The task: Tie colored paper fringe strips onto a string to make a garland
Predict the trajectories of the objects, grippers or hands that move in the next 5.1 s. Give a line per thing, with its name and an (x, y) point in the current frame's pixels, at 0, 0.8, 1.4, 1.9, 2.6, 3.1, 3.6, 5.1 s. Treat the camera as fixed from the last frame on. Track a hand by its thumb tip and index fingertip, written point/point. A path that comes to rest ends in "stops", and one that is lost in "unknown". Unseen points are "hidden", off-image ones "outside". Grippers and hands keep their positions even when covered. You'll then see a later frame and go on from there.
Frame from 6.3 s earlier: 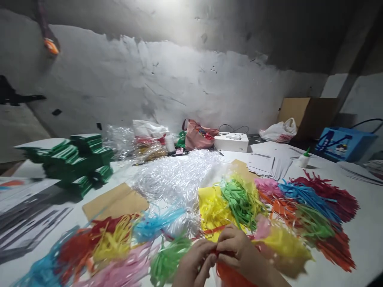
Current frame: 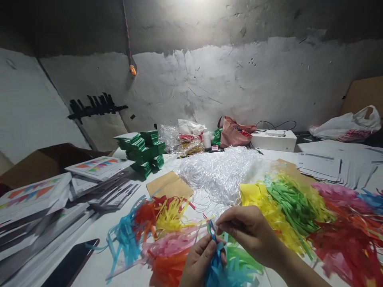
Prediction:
blue paper tassel: (217, 265) (218, 267) (222, 267) (236, 267) (342, 244) stops
green paper tassel: (241, 257) (241, 257) (241, 257) (241, 257) (241, 257) (225, 246) (222, 244) (221, 248)
white ribbon string: (215, 230) (214, 226) (211, 228) (212, 228) (216, 230) (216, 212) (219, 214) (207, 215)
left hand: (217, 242)/(222, 245) (217, 242)/(221, 243) (212, 232)/(215, 232) (189, 218)/(187, 219) (216, 232)/(217, 242) (207, 232)/(209, 236) (209, 233)/(208, 242) (211, 234)/(209, 235)
right hand: (220, 229)/(216, 229) (219, 229)/(215, 228) (214, 236)/(213, 241) (236, 233)/(235, 239) (222, 242)/(210, 219) (220, 202)/(220, 218) (213, 224)/(218, 229) (213, 224)/(219, 232)

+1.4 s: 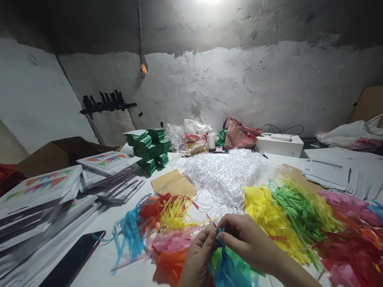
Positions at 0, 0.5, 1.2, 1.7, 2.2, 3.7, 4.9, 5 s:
blue paper tassel: (227, 268) (242, 270) (355, 254) stops
green paper tassel: (236, 259) (236, 259) (236, 259) (228, 248) (227, 245) (228, 248) stops
white ribbon string: (217, 229) (217, 228) (222, 230) (221, 213) (224, 215) (212, 216) (211, 226) (211, 227)
left hand: (217, 232)/(219, 233) (195, 217)/(193, 217) (223, 232)/(224, 242) (210, 232)/(212, 237) (214, 233)/(213, 242) (217, 234)/(214, 236) (209, 226)/(211, 230) (207, 224)/(208, 230)
right hand: (220, 236)/(219, 241) (241, 236)/(240, 241) (228, 243)/(216, 219) (226, 203)/(225, 219) (218, 224)/(223, 229) (219, 225)/(224, 233) (213, 231)/(221, 237) (215, 230)/(223, 237)

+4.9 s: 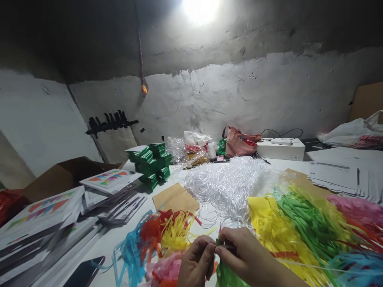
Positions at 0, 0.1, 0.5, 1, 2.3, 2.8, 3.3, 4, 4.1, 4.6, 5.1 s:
green paper tassel: (229, 273) (228, 274) (317, 247) (331, 256) stops
yellow paper tassel: (176, 233) (176, 233) (176, 233) (179, 229) (236, 267) (221, 273) (225, 276) (227, 276) (228, 276) (230, 275) (223, 274)
white ribbon string: (214, 245) (214, 246) (216, 225) (221, 221) (221, 232) (221, 241) (223, 246) (222, 252) (223, 252) (225, 251) (227, 229)
left hand: (212, 246)/(214, 250) (210, 243)/(211, 250) (188, 227)/(187, 234) (191, 239)/(191, 247) (212, 250)/(210, 234) unknown
right hand: (217, 251)/(225, 258) (218, 250)/(227, 258) (269, 237)/(251, 216) (229, 223)/(234, 240) (226, 241)/(237, 253) (220, 248)/(216, 245) (226, 255)/(219, 253) (232, 266)/(225, 261) (230, 266)/(225, 263) (231, 260)/(229, 259) (231, 231)/(226, 233)

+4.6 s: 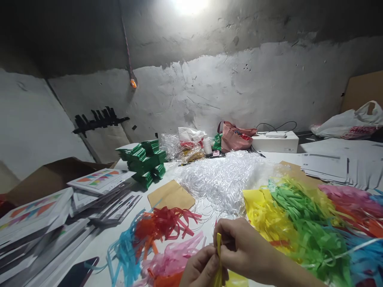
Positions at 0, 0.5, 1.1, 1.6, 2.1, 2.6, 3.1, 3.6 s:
yellow paper tassel: (221, 270) (214, 270) (216, 271) (220, 276) (277, 252) (282, 246) stops
pink paper tassel: (172, 259) (172, 259) (172, 259) (172, 259) (172, 259) (179, 263) (226, 235) (231, 256)
white ribbon string: (218, 246) (220, 223) (207, 238) (209, 243) (210, 221) (214, 220) (243, 193) (226, 233)
right hand: (224, 254)/(222, 253) (223, 225)/(219, 228) (216, 238)/(209, 227) (214, 248)/(208, 247) (260, 237)/(242, 209) (222, 226)/(229, 247) (240, 203)/(240, 214) (226, 236)/(227, 240)

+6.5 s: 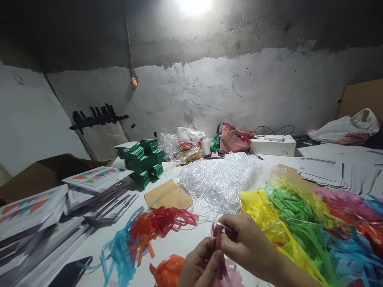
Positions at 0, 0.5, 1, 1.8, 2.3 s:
pink paper tassel: (226, 269) (226, 270) (219, 264) (215, 264) (222, 267)
white ribbon string: (221, 226) (217, 228) (215, 213) (216, 224) (209, 232)
right hand: (224, 242)/(227, 249) (227, 242)/(229, 244) (222, 218)/(222, 229) (224, 229)/(222, 241) (216, 240)/(225, 251)

